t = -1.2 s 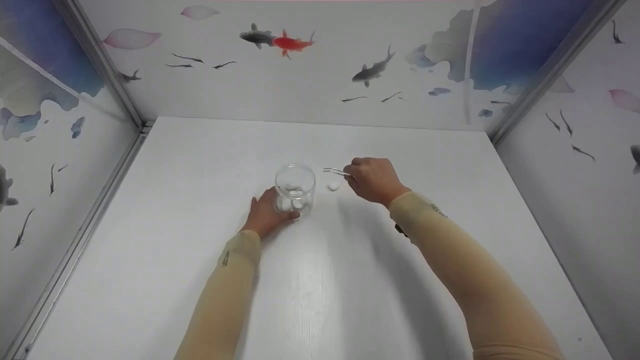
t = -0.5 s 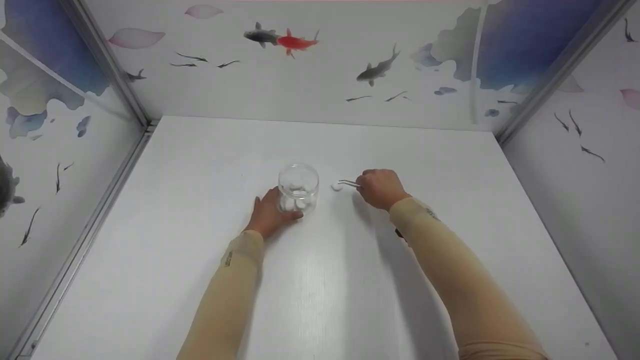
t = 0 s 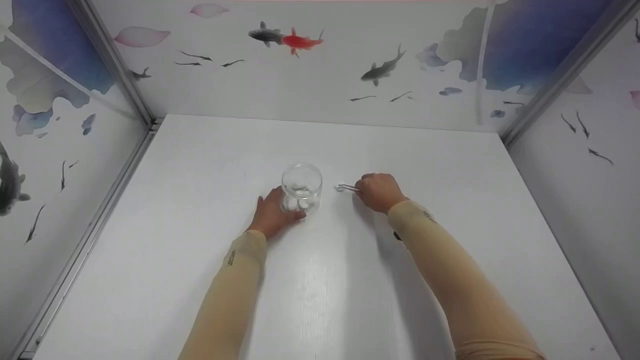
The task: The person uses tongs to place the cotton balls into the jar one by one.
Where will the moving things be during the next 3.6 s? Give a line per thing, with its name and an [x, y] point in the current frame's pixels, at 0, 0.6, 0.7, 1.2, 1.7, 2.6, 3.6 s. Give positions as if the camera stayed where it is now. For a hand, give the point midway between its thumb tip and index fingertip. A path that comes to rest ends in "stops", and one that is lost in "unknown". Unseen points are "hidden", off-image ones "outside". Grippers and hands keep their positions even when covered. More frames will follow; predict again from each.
metal tongs: [351, 188] [350, 187] [351, 185] [354, 178] [338, 173] [325, 186] [350, 178]
white cotton ball: [339, 187] [341, 184] [342, 182] [343, 173] [326, 168] [311, 183] hidden
right hand: [362, 192] [364, 191] [365, 190] [366, 182] [352, 178] [340, 191] [362, 186]

